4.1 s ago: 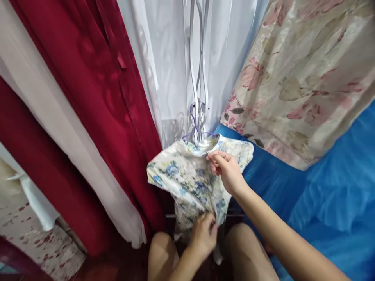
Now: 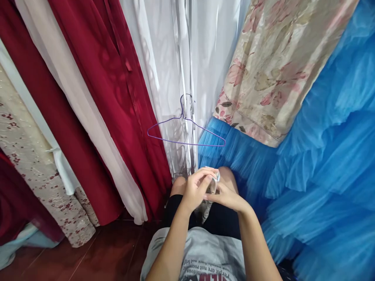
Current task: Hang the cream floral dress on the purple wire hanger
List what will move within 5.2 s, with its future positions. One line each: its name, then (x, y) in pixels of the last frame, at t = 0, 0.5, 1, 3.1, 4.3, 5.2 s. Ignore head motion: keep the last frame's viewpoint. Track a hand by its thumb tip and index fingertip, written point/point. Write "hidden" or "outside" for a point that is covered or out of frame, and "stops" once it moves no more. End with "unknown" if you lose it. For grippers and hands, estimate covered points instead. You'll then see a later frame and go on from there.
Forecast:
cream dress with blue flowers: (208, 195) (226, 199) (192, 173) (198, 174) (197, 164) (198, 170)
purple wire hanger: (185, 127) (185, 127) (184, 122) (189, 123) (194, 122) (194, 122)
left hand: (209, 174)/(214, 178) (204, 205)/(197, 211) (163, 154)/(156, 160) (181, 172)/(179, 168) (199, 198)/(203, 197) (197, 126)/(200, 127)
right hand: (205, 195)/(201, 185) (236, 171)/(243, 177) (204, 125)/(206, 126) (216, 152)/(215, 131) (206, 190)/(200, 187) (200, 129)/(207, 126)

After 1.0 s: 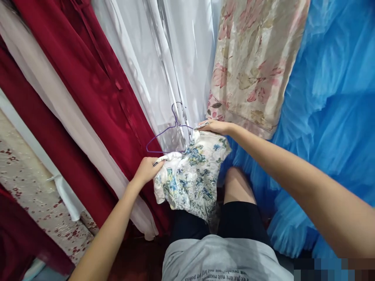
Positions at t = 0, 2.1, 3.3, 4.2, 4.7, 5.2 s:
cream dress with blue flowers: (195, 178) (201, 178) (199, 169) (199, 174) (195, 165) (211, 181)
purple wire hanger: (177, 133) (182, 133) (187, 130) stops
left hand: (164, 163)/(157, 171) (184, 179)/(181, 175) (206, 203)/(209, 201) (192, 132)/(195, 133) (153, 153)/(155, 155) (193, 173)/(196, 176)
right hand: (198, 130)/(201, 130) (214, 154)/(210, 135) (211, 193)/(205, 191) (196, 135)/(202, 130) (199, 169)/(198, 162) (218, 182)/(217, 173)

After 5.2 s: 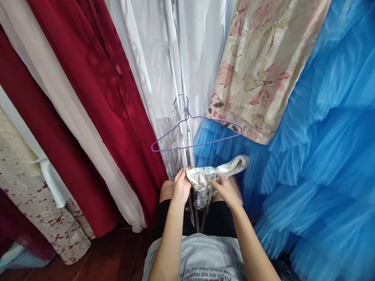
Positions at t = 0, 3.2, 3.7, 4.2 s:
cream dress with blue flowers: (205, 180) (182, 186) (177, 170) (181, 172)
purple wire hanger: (192, 126) hidden (176, 117) (174, 129)
right hand: (211, 181)/(211, 172) (247, 236)/(208, 175) (253, 213)/(218, 186) (194, 191)/(195, 194)

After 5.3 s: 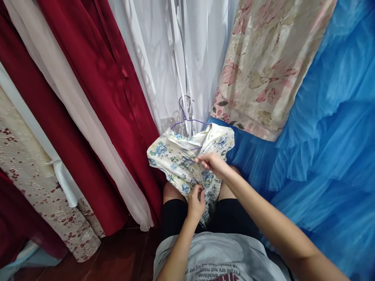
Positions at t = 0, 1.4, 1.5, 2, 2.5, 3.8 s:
cream dress with blue flowers: (191, 168) (203, 175) (212, 182) (209, 208) (215, 168) (185, 189)
purple wire hanger: (186, 125) (186, 125) (186, 125) (186, 125) (186, 125) (159, 145)
left hand: (203, 191)/(205, 190) (178, 170)/(178, 171) (184, 172)/(185, 173) (205, 176)/(209, 177) (191, 170)/(191, 175) (163, 141)/(163, 139)
right hand: (198, 157)/(197, 162) (218, 164)/(217, 169) (236, 173)/(234, 177) (210, 198)/(210, 200) (222, 123)/(222, 125) (194, 162)/(190, 167)

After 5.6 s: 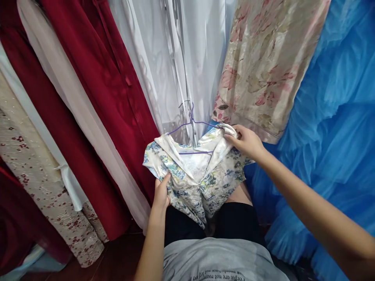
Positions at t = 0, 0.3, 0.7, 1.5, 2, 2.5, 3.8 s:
cream dress with blue flowers: (198, 176) (197, 173) (197, 170) (199, 165) (203, 170) (210, 167) (199, 182)
purple wire hanger: (192, 130) (195, 129) (201, 124) stops
left hand: (171, 172)/(167, 169) (179, 184)/(177, 179) (184, 188)/(171, 181) (207, 193)/(209, 190) (196, 129)/(196, 134) unknown
right hand: (224, 136)/(226, 132) (204, 184)/(203, 184) (205, 183)/(208, 194) (199, 128)/(198, 133) (201, 140)/(203, 148) (219, 165)/(217, 171) (221, 148)/(211, 140)

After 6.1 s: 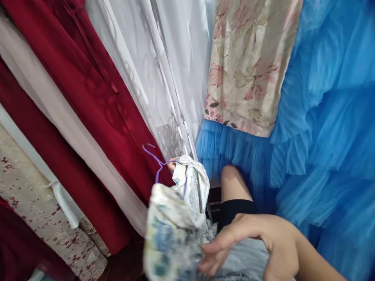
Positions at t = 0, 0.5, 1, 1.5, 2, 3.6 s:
cream dress with blue flowers: (179, 219) (185, 190) (188, 177) (189, 177) (188, 173) (203, 203)
right hand: outside/(203, 249) (238, 206)/(220, 205) (206, 195)/(207, 201) (200, 192)/(206, 199) (186, 144)/(188, 148) (203, 177)/(194, 182)

